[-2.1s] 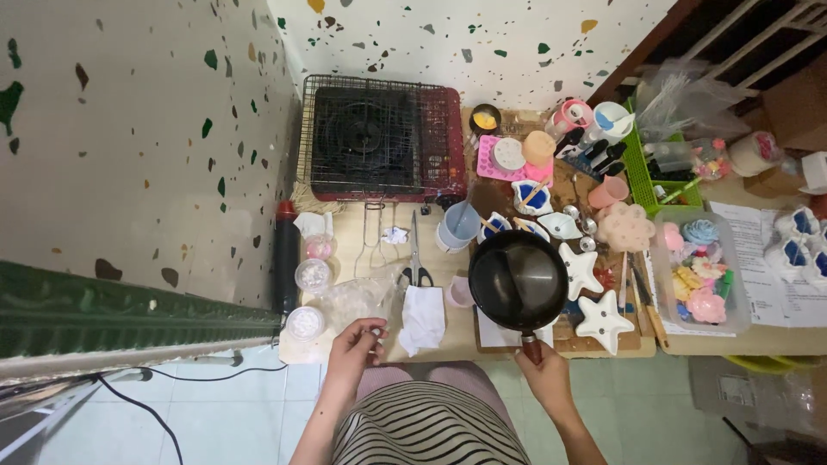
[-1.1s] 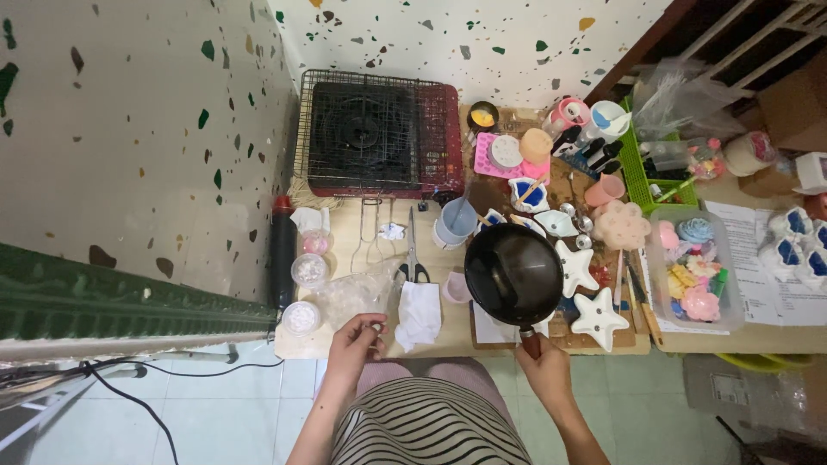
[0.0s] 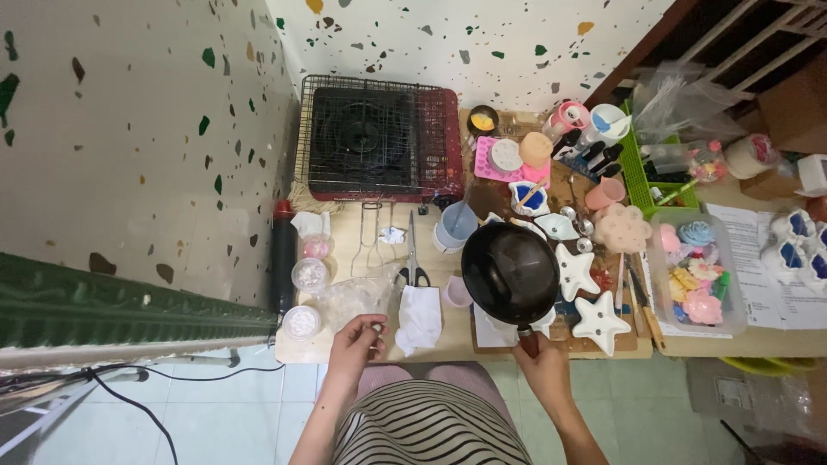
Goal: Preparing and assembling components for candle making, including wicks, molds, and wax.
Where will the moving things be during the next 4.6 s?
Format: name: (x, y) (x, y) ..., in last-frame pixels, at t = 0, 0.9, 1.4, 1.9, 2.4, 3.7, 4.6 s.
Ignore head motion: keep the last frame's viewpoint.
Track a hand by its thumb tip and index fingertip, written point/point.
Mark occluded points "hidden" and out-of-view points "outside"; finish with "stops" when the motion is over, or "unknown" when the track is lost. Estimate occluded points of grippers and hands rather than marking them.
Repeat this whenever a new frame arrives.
black saucepan with wooden handle: (510, 273) (517, 279) (528, 228) (393, 132) (371, 122) (352, 104) (352, 104)
left hand: (375, 331)/(385, 320) (376, 330)/(387, 320) (364, 323)/(375, 313) (350, 361)/(360, 353) (343, 390)/(347, 370) (450, 350)/(457, 326) unknown
right hand: (517, 347)/(525, 343) (525, 352)/(524, 355) (560, 319)/(557, 318) (408, 201)/(410, 207) (370, 181)/(376, 189) (464, 347)/(473, 289) (605, 286)/(569, 262)

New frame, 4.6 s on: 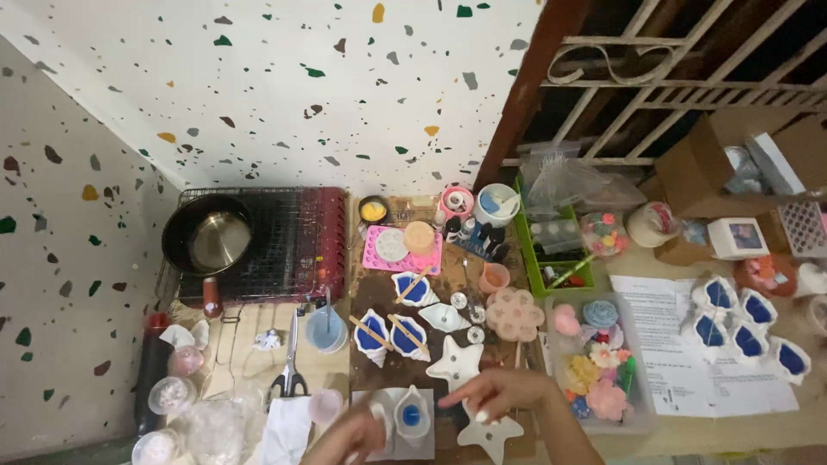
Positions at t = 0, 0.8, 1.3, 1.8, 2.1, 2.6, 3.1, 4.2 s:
small clear bottle: hidden (487, 218) (447, 321) (478, 246) (502, 247) (504, 277) (484, 331) (375, 373)
translucent bottle cap: hidden hidden (472, 301) (498, 237) (522, 245) (529, 271) (517, 313) (494, 351)
right hand: (479, 401)/(448, 371) (483, 222)/(481, 216) (487, 289)/(489, 283) (508, 233)/(512, 230) (531, 245)/(533, 241) (548, 263)/(550, 259) (503, 316)/(512, 307) (491, 354)/(492, 350)

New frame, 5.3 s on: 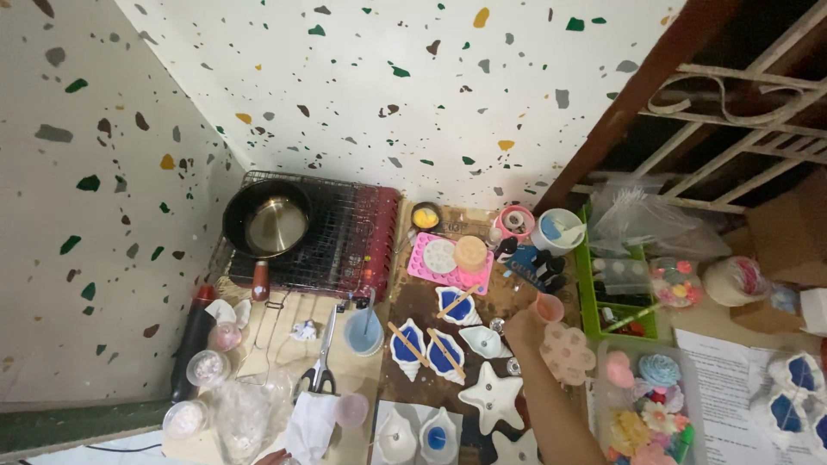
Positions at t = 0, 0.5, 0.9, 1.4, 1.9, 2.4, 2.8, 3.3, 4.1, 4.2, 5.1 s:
small clear bottle: hidden hidden hidden outside (306, 432) (329, 409) (336, 407) (335, 404) stops
thin metal stirring spoon: (521, 291) (521, 291) (521, 291) (518, 300) (511, 382) (365, 427) (358, 422) stops
right hand: (510, 320)/(518, 320) (509, 311)/(527, 305) (511, 320)/(525, 310) (508, 318)/(522, 319) (547, 350)/(547, 343) (447, 411)/(439, 403) (437, 405)/(424, 401) stops

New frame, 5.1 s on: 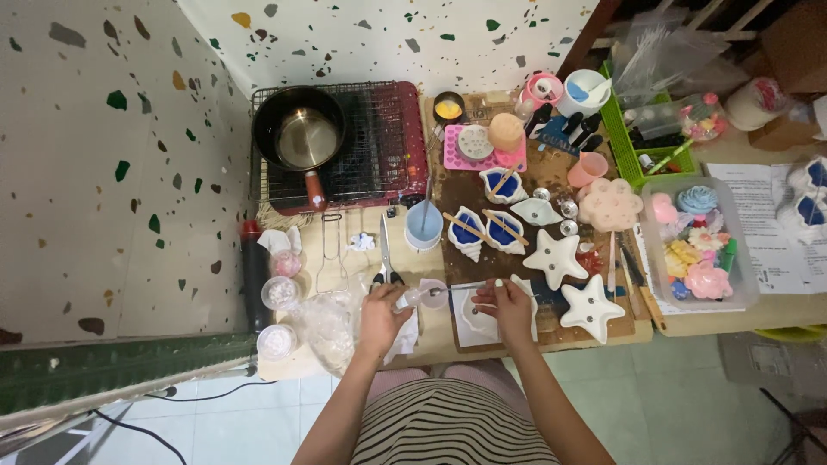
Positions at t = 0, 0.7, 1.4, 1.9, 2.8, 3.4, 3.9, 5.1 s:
right hand: (500, 283)/(487, 284) (500, 287)/(492, 289) (501, 277)/(488, 281) (500, 279)/(487, 283) (504, 279)/(491, 282) (501, 278)/(488, 281) (500, 277)/(487, 282) (474, 290)/(468, 283)

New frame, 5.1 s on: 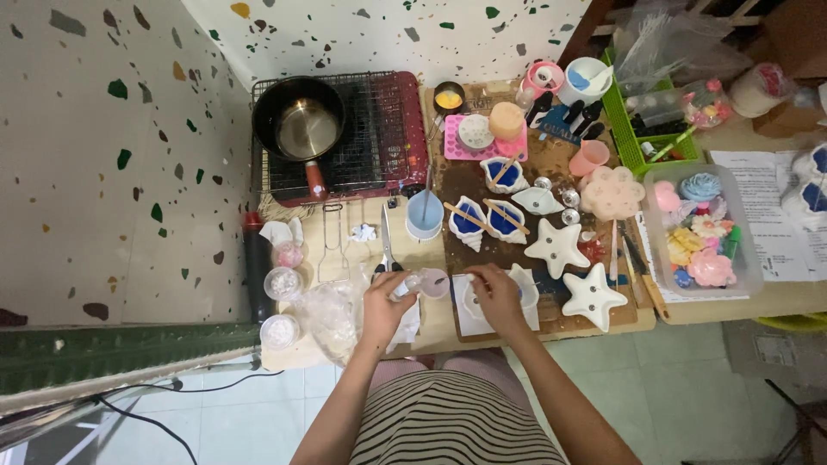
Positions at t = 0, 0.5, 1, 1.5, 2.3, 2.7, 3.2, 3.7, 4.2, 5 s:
small clear bottle: (406, 287) (406, 288) (413, 287) (412, 292) (410, 293) (442, 280) (540, 230) (629, 199) (610, 203) (563, 101)
translucent bottle cap: hidden hidden hidden hidden hidden hidden (595, 200) (674, 179) (644, 189) hidden
left hand: (414, 298)/(409, 272) (411, 300)/(404, 276) (413, 300)/(414, 276) (409, 298)/(415, 277) (406, 300)/(412, 280) (439, 287)/(443, 264) (537, 241)/(535, 216) (622, 226)/(624, 197) (620, 216)/(618, 191) (461, 267)/(458, 257)
right hand: (474, 279)/(468, 272) (449, 288)/(443, 283) (446, 289)/(443, 285) (445, 287)/(444, 282) (508, 281)/(512, 265) (602, 249)/(605, 240) (620, 212)/(617, 194) (692, 178)/(684, 166) (641, 194)/(635, 182) (560, 106)/(563, 97)

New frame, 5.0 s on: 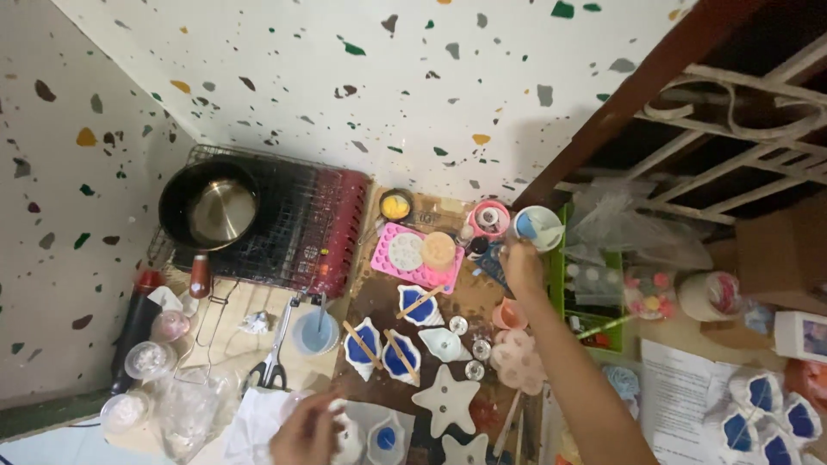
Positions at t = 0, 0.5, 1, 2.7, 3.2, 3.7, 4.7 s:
small glass vial: hidden hidden hidden (574, 384) outside outside (262, 443)
black vial cap: hidden hidden hidden (599, 395) outside outside outside
left hand: (329, 411)/(331, 397) (266, 436)/(280, 448) unknown
right hand: (502, 253)/(508, 245) (606, 289)/(605, 294) (621, 318)/(623, 317) (609, 398)/(614, 381) outside outside outside

